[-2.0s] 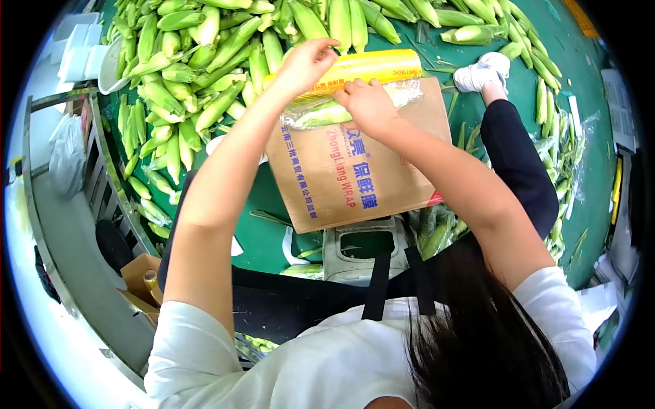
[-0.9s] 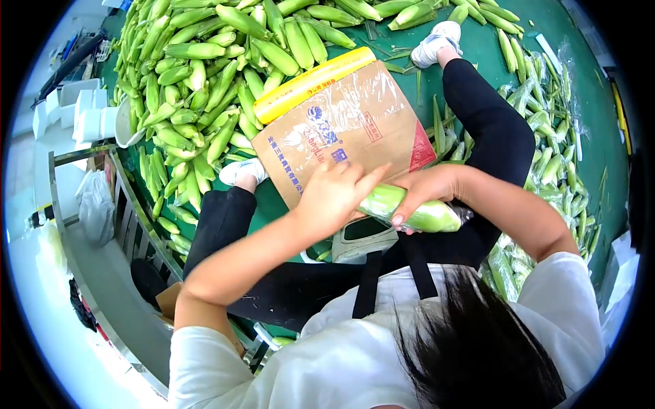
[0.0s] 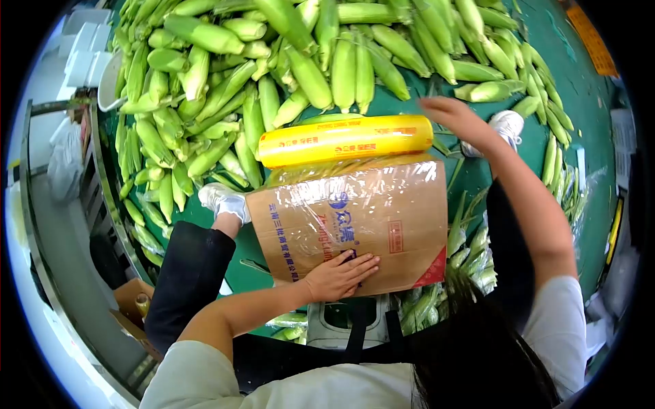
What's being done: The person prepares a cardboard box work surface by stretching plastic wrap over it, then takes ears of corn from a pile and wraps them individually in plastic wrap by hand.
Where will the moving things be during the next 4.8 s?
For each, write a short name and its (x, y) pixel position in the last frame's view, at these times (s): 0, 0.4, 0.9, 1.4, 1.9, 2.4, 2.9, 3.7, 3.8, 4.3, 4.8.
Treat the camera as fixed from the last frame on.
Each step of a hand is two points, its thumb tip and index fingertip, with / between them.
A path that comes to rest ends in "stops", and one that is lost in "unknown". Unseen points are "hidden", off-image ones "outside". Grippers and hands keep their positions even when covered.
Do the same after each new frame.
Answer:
ear of corn in green husk: (364, 77) (381, 70) (368, 224) (365, 229) (338, 237) (343, 246) (355, 193) (404, 332) (399, 333) (449, 362) (576, 214)
left hand: (356, 287)/(375, 267) (348, 287)/(362, 283) (342, 235)/(348, 212) (338, 235)/(347, 215) (307, 264)/(308, 251) (327, 226)/(329, 221) (329, 126)/(332, 110) (332, 314)/(335, 285) (338, 340)/(350, 329) (415, 387)/(438, 361) (335, 158)/(334, 120)
right hand: (433, 117)/(429, 110) (374, 78)/(392, 74) (400, 225)/(407, 193) (421, 217)/(429, 222) (346, 244)/(336, 230) (352, 251)/(341, 228) (344, 211)/(336, 182) (407, 323)/(383, 316) (394, 330)/(382, 318) (492, 339)/(477, 341) (565, 242)/(576, 233)

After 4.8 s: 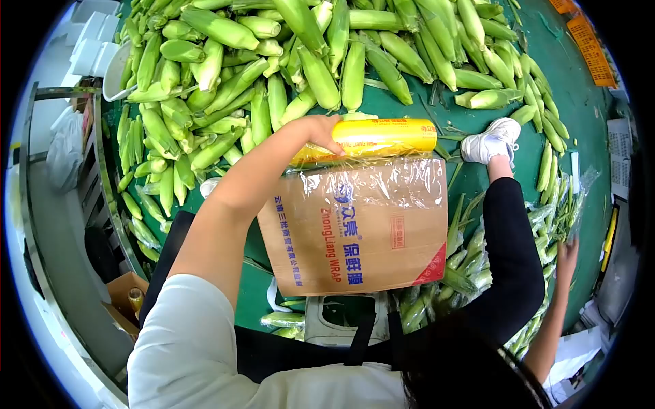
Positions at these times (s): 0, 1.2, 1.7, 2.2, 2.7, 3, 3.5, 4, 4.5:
yellow plastic wrap roll: (356, 139) (326, 157) (329, 158) (337, 147) (341, 139) stops
ear of corn in green husk: hidden hidden (353, 109) (390, 118) (341, 181) (333, 224) (337, 223) (312, 239) (327, 227)
left hand: (340, 155)/(340, 120) (284, 173)/(303, 127) (287, 167)/(307, 127) (316, 178)/(322, 150) (302, 240)/(309, 233) (327, 287)/(328, 279) (340, 229)/(337, 210) (332, 262)/(340, 237) (304, 265)/(301, 261)
right hand: (560, 243)/(571, 235) (370, 147)/(351, 146) (392, 94)/(389, 90) (455, 149)/(460, 146) (394, 181)/(398, 177) (386, 210)/(386, 204) (392, 231)/(402, 232) (328, 247)/(330, 235) (354, 241)/(329, 217)

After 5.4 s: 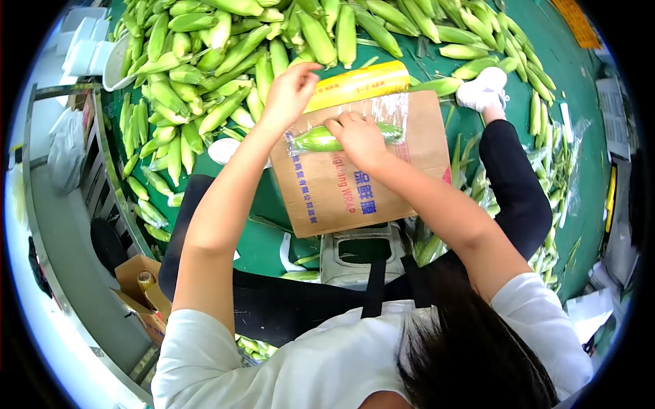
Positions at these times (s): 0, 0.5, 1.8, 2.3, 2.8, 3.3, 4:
ear of corn in green husk: (346, 136) (375, 261) (556, 232) hidden hidden hidden hidden
ear of corn in green husk: (437, 87) (437, 87) (437, 87) (422, 89) (364, 138) (364, 148) (344, 166)
left hand: (317, 78)/(317, 66) (387, 164)/(402, 144) (385, 162)/(380, 132) (360, 231)/(374, 219) (343, 156)/(344, 125) (335, 169)/(341, 134) (300, 198)/(300, 195)
right hand: (335, 146)/(331, 121) (369, 276)/(360, 274) (543, 249)/(547, 250) (440, 94)/(430, 77) (380, 147)/(383, 112) (428, 154)/(423, 155) (378, 173)/(356, 156)

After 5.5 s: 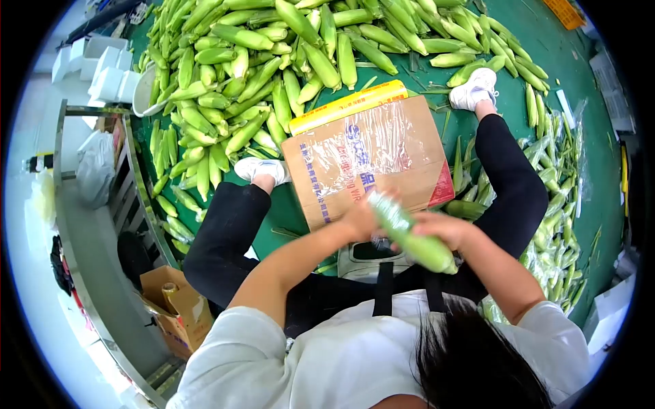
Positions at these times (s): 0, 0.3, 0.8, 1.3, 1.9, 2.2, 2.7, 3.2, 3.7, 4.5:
ear of corn in green husk: (412, 234) (431, 233) (475, 126) hidden hidden hidden hidden hidden hidden hidden
ear of corn in green husk: hidden hidden hidden (277, 135) (357, 138) (363, 146) (348, 145) (354, 146) (356, 179) (351, 165)
left hand: (389, 228)/(400, 203) (382, 238)/(413, 202) (411, 148)/(428, 136) (291, 144)/(284, 150) (335, 165)/(325, 149) (335, 168)/(331, 151) (327, 180)/(325, 174) (335, 177)/(330, 165) (347, 173)/(347, 168) (378, 129)/(382, 113)
right hand: (412, 228)/(391, 229) (418, 226)/(406, 231) (502, 149)/(498, 117) (570, 190)/(579, 183) (418, 161)/(431, 159) (395, 136)/(396, 138) (371, 148)/(353, 134) (382, 152)/(363, 132) (377, 180)/(362, 162) (367, 173)/(346, 156)

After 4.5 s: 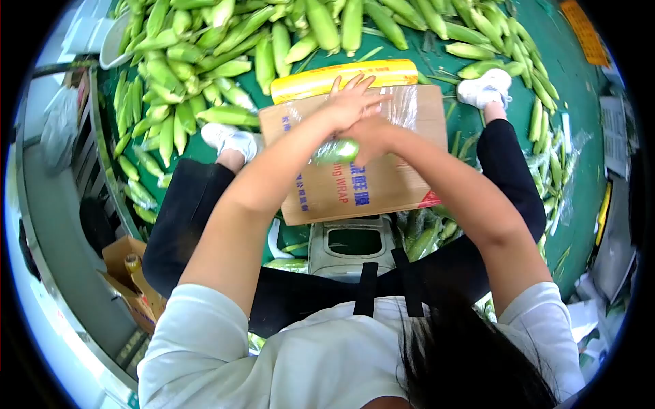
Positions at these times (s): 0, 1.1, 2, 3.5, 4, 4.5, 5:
ear of corn in green husk: (343, 151) (420, 220) hidden hidden hidden hidden hidden
ear of corn in green husk: (228, 117) (228, 117) (211, 85) (332, 126) (338, 170) (351, 112) (359, 200)
left hand: (381, 114)/(389, 96) (394, 247)/(404, 239) (244, 104)/(236, 102) (314, 164)/(309, 158) (337, 156)/(340, 153) (348, 48)/(350, 35) (387, 154)/(395, 127)
right hand: (360, 165)/(337, 140) (465, 223)/(438, 198) (475, 123)/(481, 116) (361, 139)/(344, 109) (364, 176)/(359, 157) (344, 127)/(332, 96) (362, 227)/(343, 202)

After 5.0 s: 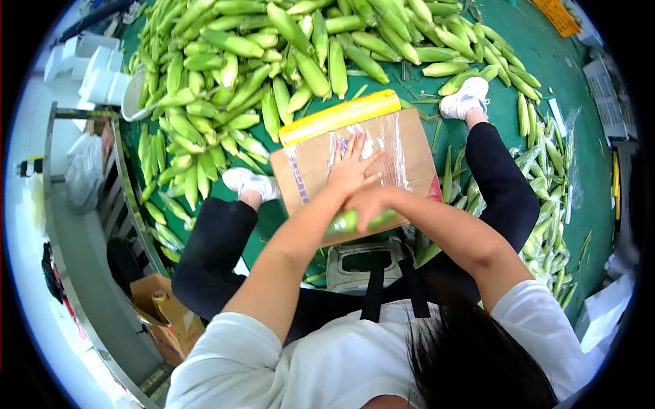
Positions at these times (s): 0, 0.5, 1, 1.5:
ear of corn in green husk: (360, 219) (431, 264) (453, 204) hidden
left hand: (379, 175)/(382, 151) (365, 281)/(380, 269) (395, 215)/(401, 187) (283, 115)/(267, 115)
right hand: (364, 239)/(347, 222) (427, 240)/(410, 243) (474, 218)/(464, 187) (556, 174)/(558, 171)

